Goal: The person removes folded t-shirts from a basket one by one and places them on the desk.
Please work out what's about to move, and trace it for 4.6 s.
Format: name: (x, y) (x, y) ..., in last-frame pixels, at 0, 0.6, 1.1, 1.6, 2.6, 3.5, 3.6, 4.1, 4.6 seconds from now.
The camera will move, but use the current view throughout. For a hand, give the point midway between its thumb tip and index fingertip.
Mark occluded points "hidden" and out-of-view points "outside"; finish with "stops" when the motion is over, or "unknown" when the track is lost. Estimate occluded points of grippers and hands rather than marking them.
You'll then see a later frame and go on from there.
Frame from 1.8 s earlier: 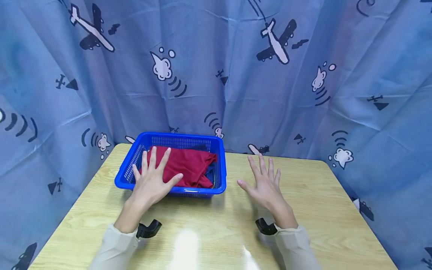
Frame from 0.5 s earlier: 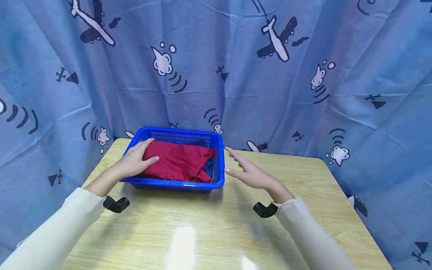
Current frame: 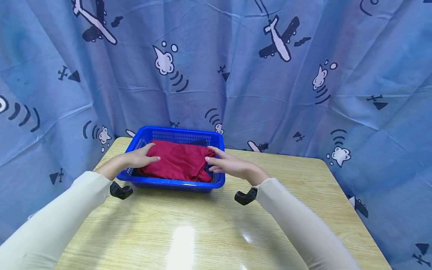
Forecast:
red t-shirt: (178, 160) (176, 160) (176, 160) (175, 160) (172, 160) (172, 160) (172, 160) (173, 160) (179, 149)
left hand: (165, 151) (163, 149) (165, 152) (167, 151) (168, 152) (170, 156) (171, 156) (170, 153) (171, 140)
right hand: (214, 152) (208, 153) (206, 151) (199, 149) (192, 149) (188, 157) (187, 159) (194, 154) (206, 138)

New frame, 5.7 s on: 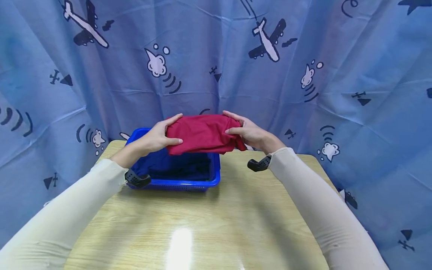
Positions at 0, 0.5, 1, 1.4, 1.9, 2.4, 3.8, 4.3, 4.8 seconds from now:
red t-shirt: (204, 134) (218, 136) (234, 138) (243, 141) (250, 145) (252, 151) (248, 163) (244, 162) (244, 162)
left hand: (191, 127) (204, 129) (218, 133) (227, 136) (237, 141) (241, 146) (241, 156) (237, 150) (228, 151)
right hand: (231, 122) (243, 126) (256, 129) (263, 133) (271, 138) (271, 145) (273, 157) (271, 150) (258, 149)

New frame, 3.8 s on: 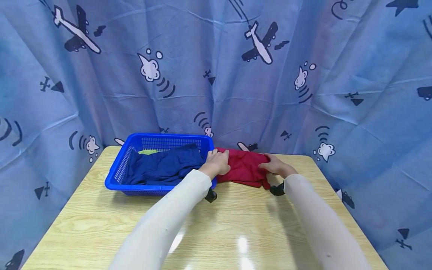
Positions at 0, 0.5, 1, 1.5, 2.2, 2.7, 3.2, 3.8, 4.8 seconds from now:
red t-shirt: (243, 167) (232, 164) stops
left hand: (236, 158) (233, 152) (224, 154) (210, 157) (183, 155) (164, 154) (153, 157) (152, 161) (158, 162)
right hand: (269, 159) (266, 151) (253, 151) (235, 152) (211, 151) (198, 152) (195, 153) (198, 156) (200, 154)

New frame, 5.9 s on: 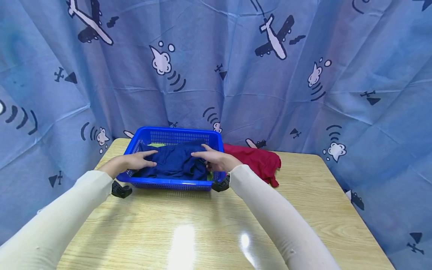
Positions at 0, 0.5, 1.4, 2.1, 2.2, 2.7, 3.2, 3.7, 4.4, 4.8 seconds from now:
navy blue t-shirt: (174, 160) (175, 161) (175, 160) (179, 153) (179, 152) (189, 146) (205, 144) (222, 143) (241, 145) (256, 146)
left hand: (165, 157) (169, 165) (165, 162) (166, 149) (167, 148) (173, 142) (187, 139) (203, 137) (223, 139) (237, 142)
right hand: (204, 149) (198, 162) (200, 161) (206, 146) (208, 145) (216, 140) (232, 138) (249, 136) (268, 140) (281, 142)

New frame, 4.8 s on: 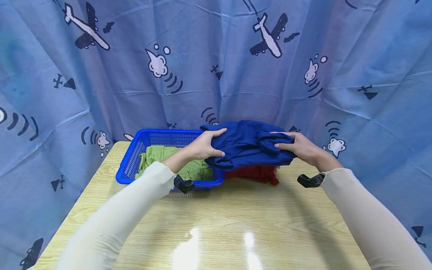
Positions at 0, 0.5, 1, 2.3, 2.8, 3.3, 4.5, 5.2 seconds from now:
navy blue t-shirt: (250, 145) (267, 150) (290, 157) (312, 169) (312, 176) hidden (313, 175) (313, 175)
left hand: (233, 141) (251, 146) (275, 155) (297, 166) (293, 179) (288, 178) (253, 169) (230, 169)
right hand: (278, 139) (296, 144) (317, 152) (345, 165) (339, 176) unknown

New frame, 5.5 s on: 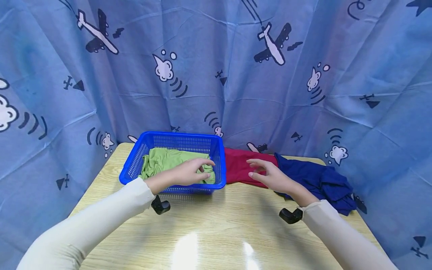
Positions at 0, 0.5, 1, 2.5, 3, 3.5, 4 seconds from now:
left hand: (220, 170) (205, 164) (188, 159) (169, 164) (170, 163) (170, 160) (171, 168)
right hand: (255, 167) (241, 161) (221, 157) (207, 159) (206, 160) (208, 160) (201, 166)

